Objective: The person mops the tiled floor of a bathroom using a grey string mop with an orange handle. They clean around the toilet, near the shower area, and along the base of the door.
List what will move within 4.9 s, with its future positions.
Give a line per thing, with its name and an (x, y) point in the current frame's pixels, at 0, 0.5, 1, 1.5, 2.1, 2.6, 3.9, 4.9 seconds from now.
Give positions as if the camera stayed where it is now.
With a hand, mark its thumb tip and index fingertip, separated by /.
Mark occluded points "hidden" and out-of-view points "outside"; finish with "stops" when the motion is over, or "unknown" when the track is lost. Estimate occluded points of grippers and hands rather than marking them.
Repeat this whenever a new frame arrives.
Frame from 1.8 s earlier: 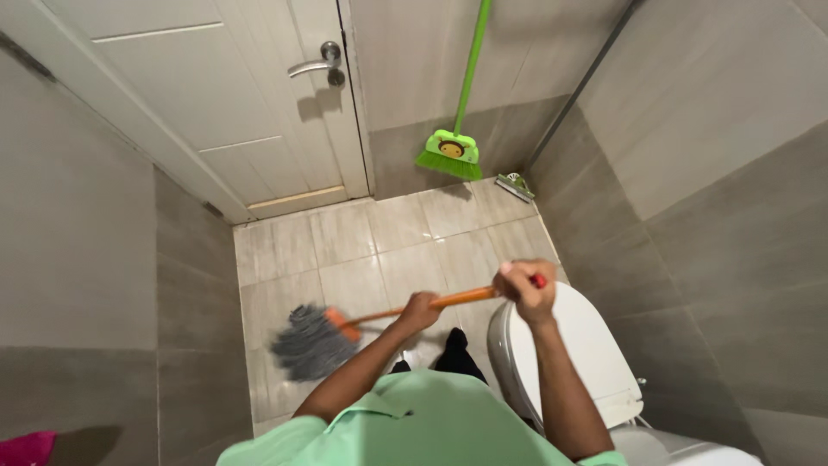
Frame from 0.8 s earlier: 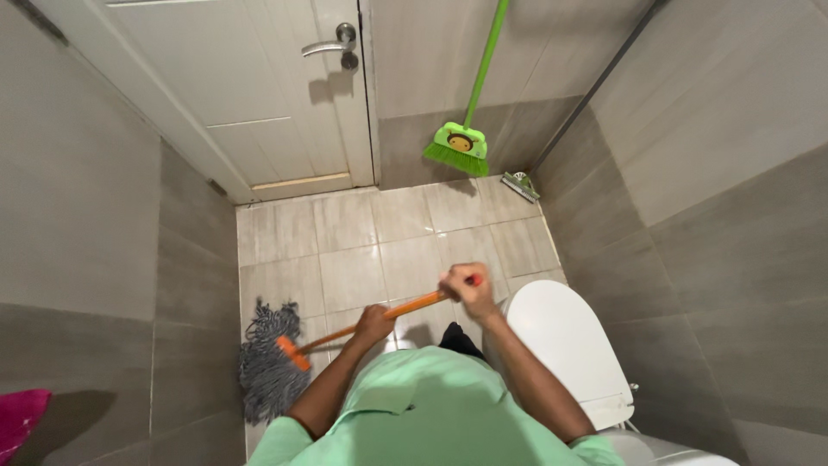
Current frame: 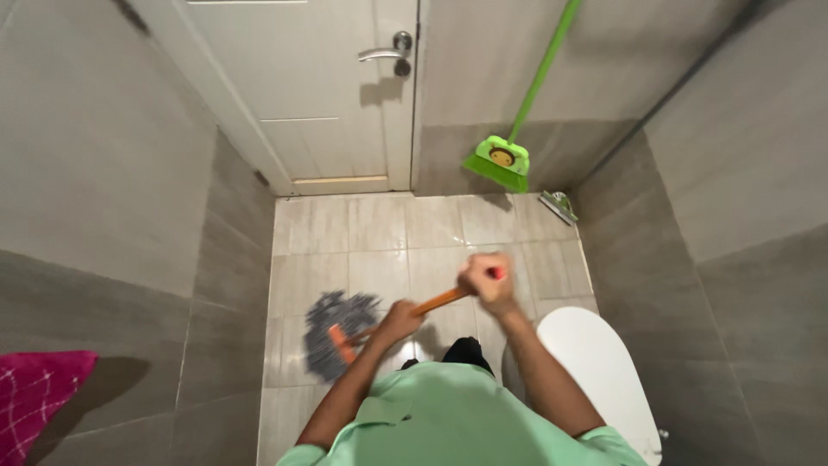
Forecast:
grey string mop with orange handle: (343, 343) (354, 296) (434, 213) (411, 251) (412, 203) (364, 329) (338, 430) (344, 405)
left hand: (424, 315)/(420, 318) (433, 267)/(436, 267) (493, 202)/(491, 202) (446, 275)/(428, 255) (458, 187)/(455, 190) (414, 263)/(410, 268) (381, 310)/(381, 315) (376, 312)/(375, 318)
right hand: (467, 267)/(479, 286) (482, 222)/(505, 242) (536, 109)/(554, 127) (468, 151)/(488, 155) (486, 117)/(511, 124) (427, 189)/(443, 196) (393, 224)/(413, 236) (371, 229)/(397, 242)

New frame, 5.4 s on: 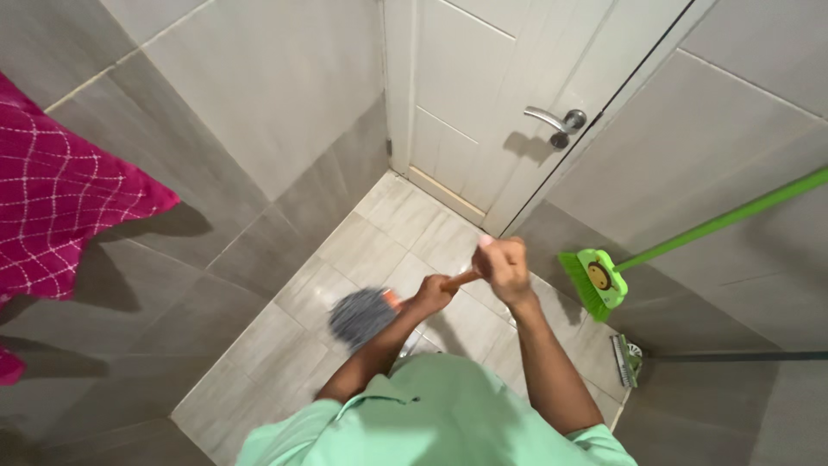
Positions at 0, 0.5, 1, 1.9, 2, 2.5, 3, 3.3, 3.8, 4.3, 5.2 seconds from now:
grey string mop with orange handle: (391, 302) (319, 366) (272, 365) (365, 270) (368, 270) (292, 336) (425, 213) (399, 229) (377, 238) (416, 221) (411, 191)
left hand: (457, 286)/(457, 286) (408, 319)/(401, 324) (372, 324)/(370, 327) (431, 274)/(426, 278) (435, 274)/(429, 278) (386, 280)/(383, 279) (483, 205)/(478, 209) (453, 218)/(445, 223) (444, 222)/(444, 226) (483, 216)/(475, 222) (460, 196)/(456, 202)
right hand: (488, 238)/(494, 271) (457, 253)/(461, 283) (412, 272)/(430, 304) (457, 204)/(466, 238) (460, 200)/(468, 234) (422, 223)/(437, 240) (538, 112)/(542, 141) (496, 139)/(502, 158) (510, 144)/(514, 167) (545, 111)/(549, 138) (470, 123)/(481, 148)

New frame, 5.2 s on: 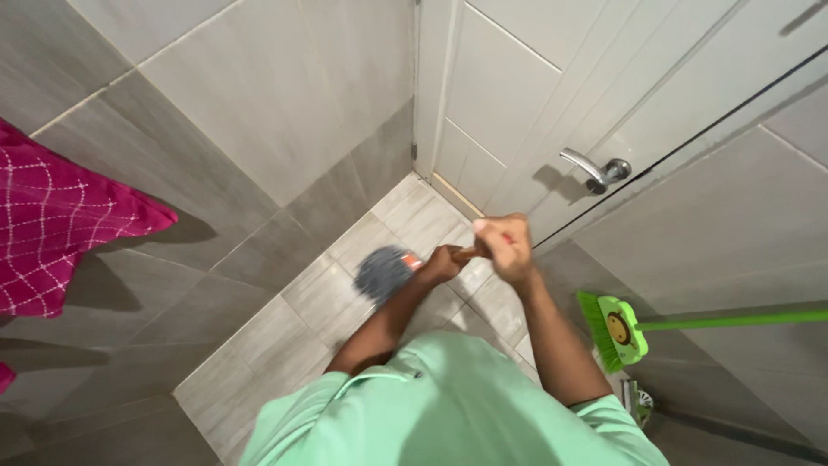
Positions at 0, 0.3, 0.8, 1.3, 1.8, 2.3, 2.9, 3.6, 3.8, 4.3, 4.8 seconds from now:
grey string mop with orange handle: (411, 263) (408, 278) (235, 427) (413, 230) (346, 311) (404, 212) (344, 319) (438, 196) (405, 244) (304, 348) (423, 220)
left hand: (470, 257)/(466, 262) (467, 278)/(459, 280) (364, 341)/(355, 349) (459, 245)/(452, 251) (412, 259)/(407, 260) (458, 184)/(454, 192) (404, 249)/(397, 256) (483, 193)/(479, 195) (457, 225)/(450, 230) (393, 274)/(391, 280) (468, 218)/(464, 221)
right hand: (479, 225)/(490, 253) (492, 228)/(497, 259) (387, 269)/(404, 285) (436, 217)/(454, 241) (443, 163)/(451, 183) (506, 88)/(520, 116) (421, 182)/(434, 197) (511, 104)/(527, 133) (489, 129)/(507, 153) (434, 211)/(447, 227) (478, 152)/(486, 178)

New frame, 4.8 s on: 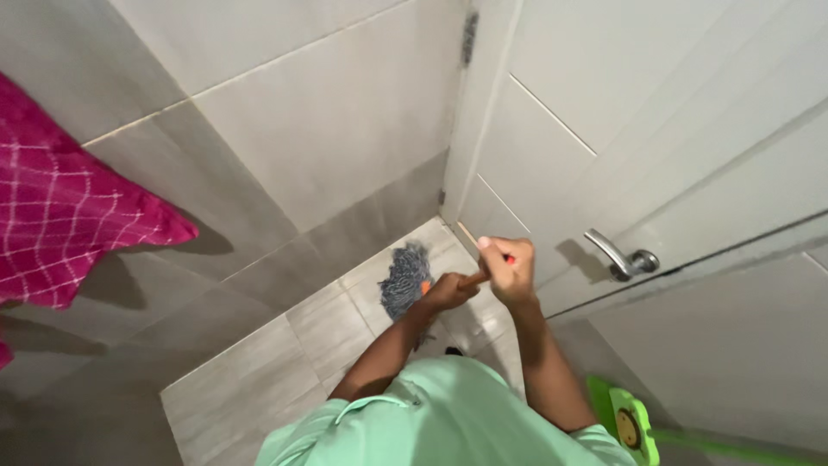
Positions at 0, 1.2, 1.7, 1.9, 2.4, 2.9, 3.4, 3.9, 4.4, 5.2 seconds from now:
grey string mop with orange handle: (424, 287) (324, 340) (216, 402) (237, 372) (363, 271) (280, 340) (348, 239) (242, 307) (123, 352) (143, 360)
left hand: (475, 289)/(471, 289) (407, 324)/(405, 327) (332, 333)/(329, 337) (348, 302)/(344, 307) (438, 246)/(432, 249) (352, 291)/(347, 289) (418, 213)/(413, 221) (333, 269)/(327, 279) (251, 298)/(247, 293) (250, 301)/(249, 303)
right hand: (484, 240)/(490, 267) (392, 312)/(406, 338) (360, 296)/(374, 307) (376, 263)/(393, 276) (458, 174)/(480, 188) (379, 229)/(395, 235) (412, 151)/(426, 164) (327, 193)/(331, 207) (257, 259)/(279, 260) (250, 246)/(264, 250)

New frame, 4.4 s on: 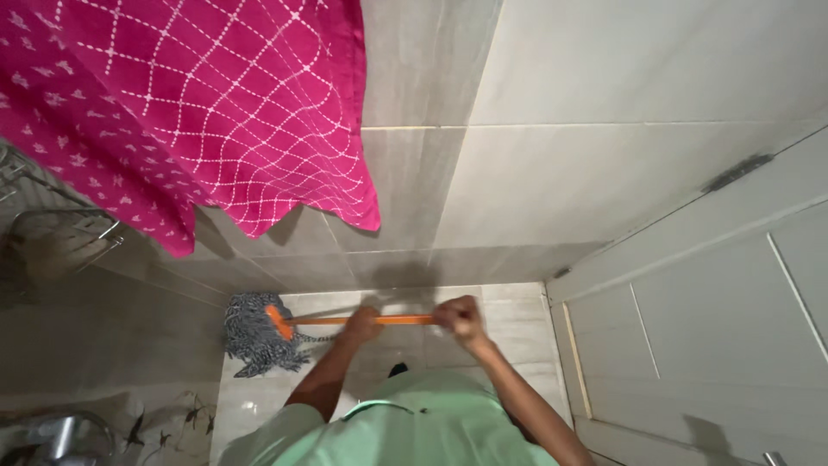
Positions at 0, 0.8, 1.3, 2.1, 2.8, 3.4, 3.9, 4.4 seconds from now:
grey string mop with orange handle: (281, 322) (290, 337) (331, 319) (340, 322) (521, 309) (484, 332) (434, 335) (478, 358)
left hand: (388, 317)/(385, 309) (386, 320)/(382, 319) (445, 302)/(438, 305) (421, 311)/(420, 307) (582, 319)/(571, 319) (526, 340)/(522, 333) (519, 342)/(518, 330) (549, 363)/(538, 363)
right hand: (439, 313)/(458, 326) (438, 296)/(447, 306) (520, 279)/(517, 292) (480, 296)/(493, 305) (685, 289)/(695, 313) (645, 332)/(636, 334) (614, 347)/(608, 351) (682, 349)/(689, 380)

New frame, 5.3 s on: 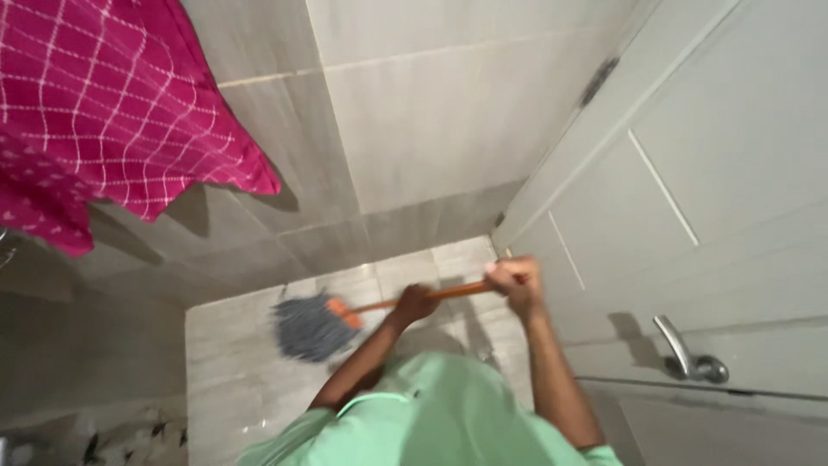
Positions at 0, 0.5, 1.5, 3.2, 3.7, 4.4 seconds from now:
grey string mop with orange handle: (344, 313) (297, 377) (353, 315) (425, 286) (390, 238) (392, 223)
left hand: (445, 296)/(437, 295) (392, 333)/(388, 333) (425, 312)/(422, 311) (511, 267)/(504, 271) (481, 246)/(474, 250) (474, 210)/(466, 213)
right hand: (492, 265)/(510, 288) (433, 329)/(440, 333) (481, 267)/(493, 293) (585, 230)/(604, 250) (547, 201)/(558, 220) (524, 134)/(541, 151)

